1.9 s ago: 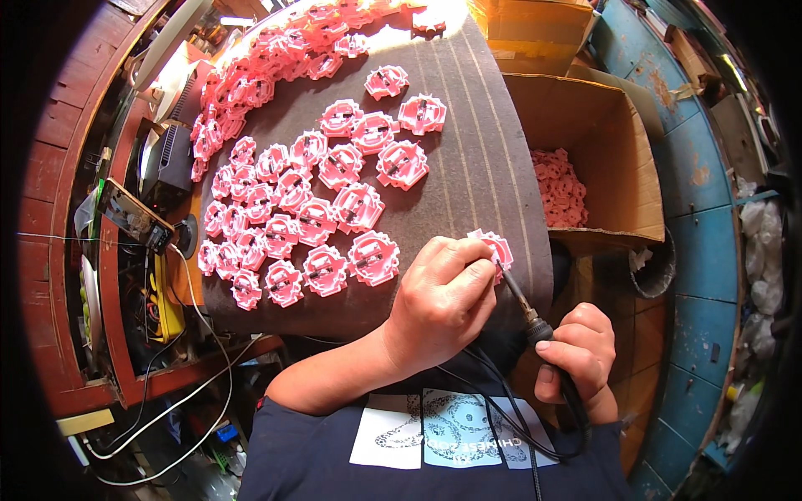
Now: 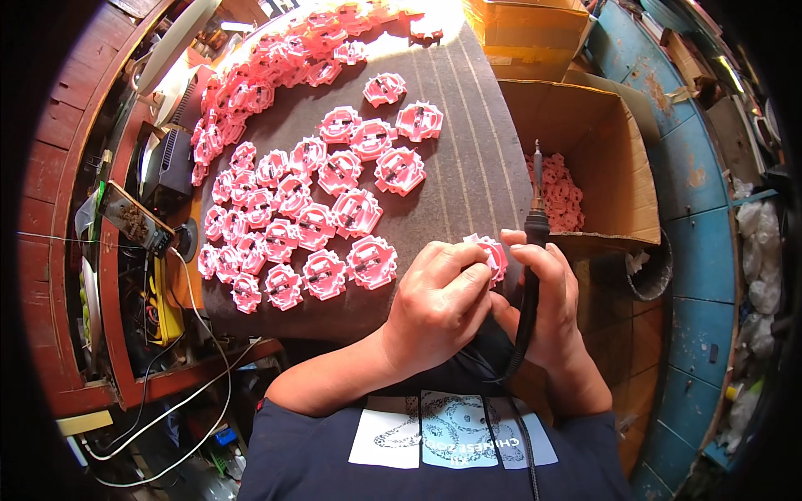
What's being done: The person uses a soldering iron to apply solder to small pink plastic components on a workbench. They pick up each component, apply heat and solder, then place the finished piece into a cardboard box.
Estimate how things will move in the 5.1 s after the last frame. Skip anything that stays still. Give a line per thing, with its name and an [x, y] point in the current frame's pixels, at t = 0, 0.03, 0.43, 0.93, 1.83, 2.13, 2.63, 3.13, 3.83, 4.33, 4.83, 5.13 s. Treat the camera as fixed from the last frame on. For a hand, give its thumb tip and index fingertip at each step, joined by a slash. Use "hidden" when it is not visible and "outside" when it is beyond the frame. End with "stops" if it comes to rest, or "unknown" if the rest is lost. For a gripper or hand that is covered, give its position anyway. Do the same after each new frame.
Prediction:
black soldering iron: [536, 229] [536, 229] [534, 225] [536, 224] [558, 218] [517, 234] [515, 236] [526, 240] [513, 270] [532, 328] [524, 338] [523, 338]
pink plastic component: [484, 259] [484, 259] [483, 259] [479, 257] [494, 213] stops
pink plastic component: [399, 170] [399, 170] [399, 170] [399, 170] [455, 256] [465, 253] [465, 252] [470, 260] stops
left hand: [484, 284]/[493, 267] [484, 285]/[493, 267] [485, 285]/[493, 267] [468, 260]/[469, 242] [461, 287]/[452, 270] [464, 282]/[458, 267] [459, 290]/[469, 267] [470, 291]/[480, 272] [465, 292]/[473, 275] stops
right hand: [492, 293]/[513, 248] [492, 293]/[513, 248] [488, 291]/[513, 245] [489, 288]/[514, 246] [504, 263]/[527, 234] [486, 274]/[495, 261] [485, 279]/[491, 261] [485, 288]/[499, 272] [477, 312]/[492, 296] [523, 371]/[532, 335] [521, 368]/[521, 347] [521, 366]/[521, 346]

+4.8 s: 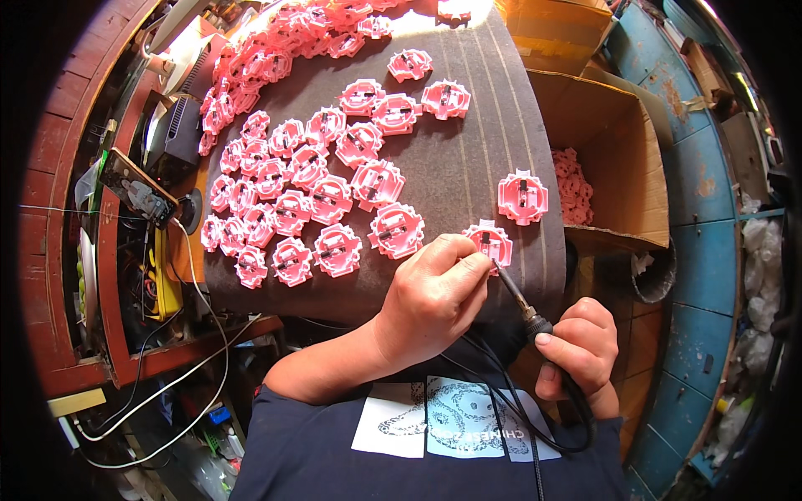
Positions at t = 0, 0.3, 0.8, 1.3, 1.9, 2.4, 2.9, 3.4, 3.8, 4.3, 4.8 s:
black soldering iron: [540, 328] [539, 328] [565, 271] [554, 242] [548, 236] [542, 235] [543, 235] [555, 194] [522, 232] [506, 226] [505, 222]
pink plastic component: [487, 247] [488, 247] [487, 247] [486, 247] [485, 248] [485, 247] [485, 249] [496, 211] stops
pink plastic component: [396, 230] [396, 230] [396, 230] [396, 230] [396, 230] [396, 230] [396, 230] [425, 240] [455, 253] [451, 250] [450, 249]
left hand: [480, 275]/[490, 261] [481, 275]/[489, 261] [482, 275]/[489, 259] [481, 277]/[489, 257] [481, 276]/[490, 258] [484, 276]/[493, 258] [467, 279]/[474, 258] [445, 282]/[441, 255] [464, 286]/[456, 271] [449, 293]/[460, 264] [458, 277]/[468, 261]
right hand: [534, 359]/[538, 338] [535, 356]/[537, 336] [535, 310]/[554, 288] [506, 283]/[524, 254] [494, 280]/[517, 249] [492, 277]/[511, 248] [492, 275]/[513, 247] [513, 244]/[525, 209] [487, 276]/[494, 260] [474, 280]/[477, 257] [476, 277]/[480, 250]

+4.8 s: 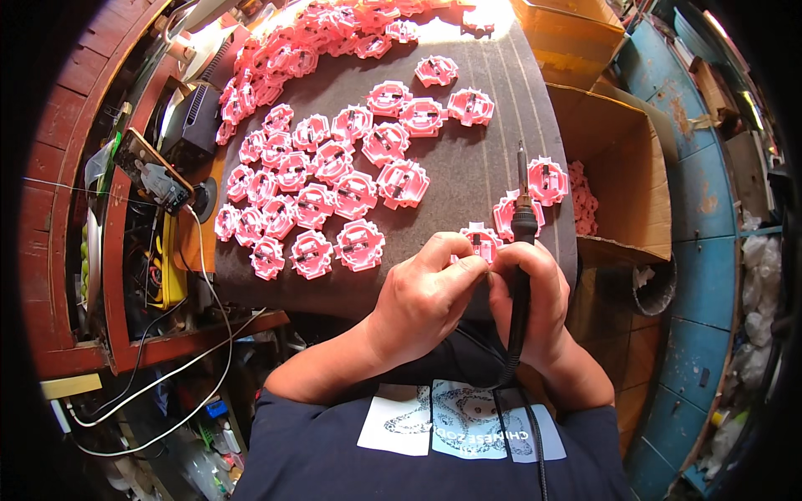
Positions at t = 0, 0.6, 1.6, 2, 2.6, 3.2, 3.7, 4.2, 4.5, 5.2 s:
black soldering iron: [524, 225] [522, 257] [532, 326] [530, 325] [540, 261] [524, 231] [524, 229] [524, 230] [524, 228] [513, 202]
pink plastic component: [402, 183] [402, 183] [402, 183] [402, 183] [402, 183] [402, 183] [402, 183] [402, 183] [402, 183] [408, 198]
left hand: [475, 277]/[487, 261] [478, 271]/[489, 258] [473, 276]/[478, 263] [472, 276]/[479, 263] [472, 276]/[479, 262] [475, 276]/[481, 258] [474, 279]/[480, 261] [478, 277]/[483, 258] [456, 255]/[454, 235] [430, 229]/[435, 207]
right hand: [493, 277]/[501, 251] [483, 296]/[492, 279] [525, 353]/[526, 336] [523, 352]/[525, 335] [513, 296]/[518, 276] [487, 281]/[504, 247] [485, 280]/[505, 245] [485, 279]/[508, 245] [485, 279]/[507, 244] [494, 257]/[498, 211]

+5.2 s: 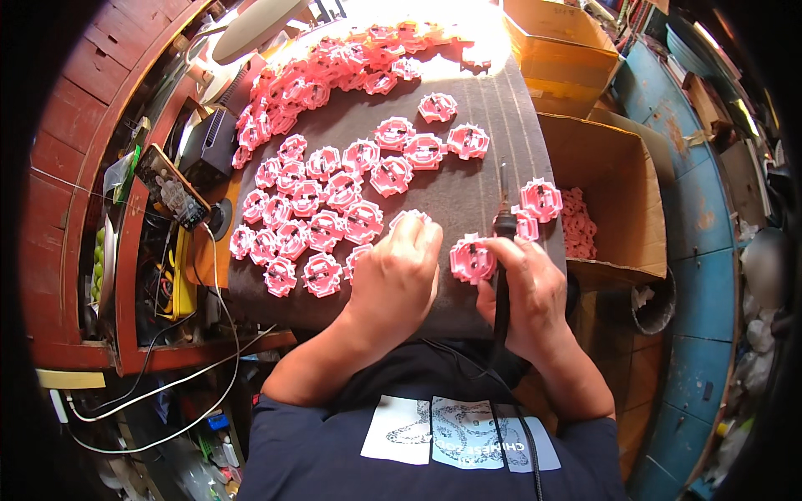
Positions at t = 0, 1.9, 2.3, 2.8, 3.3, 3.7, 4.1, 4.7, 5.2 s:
black soldering iron: [505, 228] [524, 259] [504, 261] [526, 301] [522, 330] [519, 328] [544, 299] [519, 231] [516, 229]
pink plastic component: [410, 225] [476, 259] stops
left hand: [430, 254]/[434, 233] [481, 285]/[487, 272] [478, 285]/[482, 269] [474, 283]/[478, 271] [475, 284]/[475, 277] [471, 285]/[477, 274] stops
right hand: [489, 279]/[491, 236] [497, 289]/[503, 272] [485, 297]/[487, 280] [515, 346]/[529, 298] [516, 359]/[510, 334] [516, 357]/[508, 332] [527, 333]/[535, 310] [485, 292]/[495, 247] [484, 288]/[495, 242]

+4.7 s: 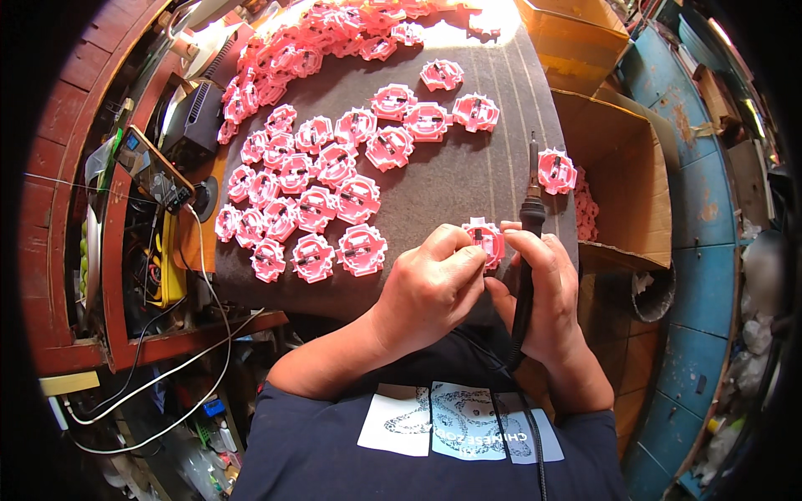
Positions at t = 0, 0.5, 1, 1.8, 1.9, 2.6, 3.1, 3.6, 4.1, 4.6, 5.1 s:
black soldering iron: [533, 214] [529, 212] [529, 214] [530, 211] [542, 203] [577, 197] [517, 243] [513, 233] [514, 232] [511, 264] [520, 254]
pink plastic component: [481, 243] [481, 243] [481, 243] [483, 243] [491, 236] [526, 213] stops
pink plastic component: [475, 113] [475, 113] [475, 113] [475, 113] [484, 112] [466, 217] [472, 237] [473, 241] [479, 245] stops
left hand: [481, 270]/[486, 257] [483, 272]/[486, 255] [478, 270]/[489, 255] [469, 234]/[480, 208] [469, 155]/[484, 130] [464, 246]/[475, 218] [463, 270]/[486, 243] [466, 282]/[485, 256] [474, 280]/[490, 262] stops
right hand: [491, 279]/[507, 232] [491, 273]/[507, 226] [490, 273]/[507, 225] [490, 270]/[511, 223] [496, 262]/[519, 218] [530, 241]/[556, 199] [482, 284]/[495, 258] [489, 282]/[488, 253] [490, 278]/[492, 255] [480, 301]/[487, 287] [486, 294]/[496, 274]

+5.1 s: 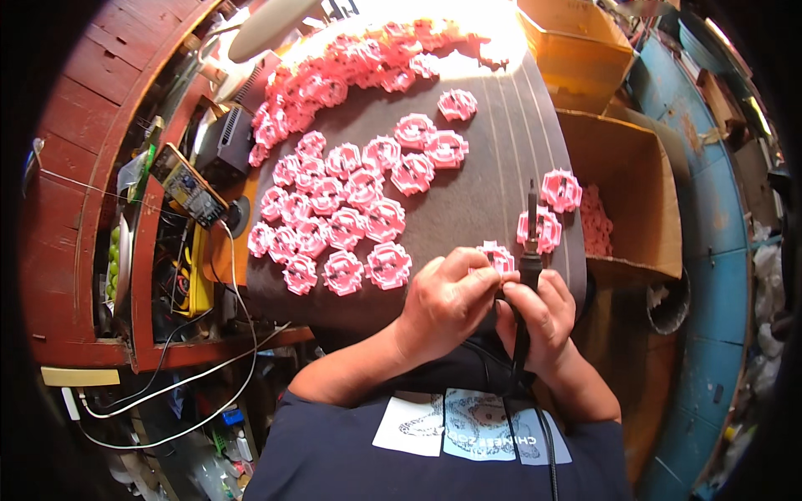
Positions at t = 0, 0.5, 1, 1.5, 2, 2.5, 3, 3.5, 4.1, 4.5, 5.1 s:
black soldering iron: [530, 267] [555, 311] [540, 333] [537, 334] [555, 288] [534, 235] [530, 233] [531, 234] [534, 234] [537, 236] [522, 251]
pink plastic component: [495, 262] [492, 263] [493, 263] [493, 262] [492, 263] [493, 262] [492, 262] [492, 263] [493, 263] [494, 264] [516, 239]
pink plastic component: [388, 266] [388, 266] [388, 266] [388, 266] [388, 266] [388, 266] [388, 266] [388, 266] [388, 266] [389, 261] [468, 265]
left hand: [491, 289]/[502, 273] [483, 289]/[494, 274] [484, 287]/[491, 277] [485, 287]/[491, 278] [485, 287]/[491, 278] [485, 288]/[494, 276] [487, 288]/[495, 275] [488, 286]/[495, 275] [494, 288]/[499, 273] [419, 294]/[416, 274] [471, 293]/[470, 278]
right hand: [500, 304]/[508, 284] [540, 356]/[559, 319] [535, 357]/[540, 342] [535, 355]/[537, 343] [534, 317]/[549, 297] [500, 291]/[512, 251] [499, 293]/[509, 251] [498, 293]/[508, 251] [500, 289]/[512, 251] [505, 287]/[518, 250] [496, 295]/[500, 266]

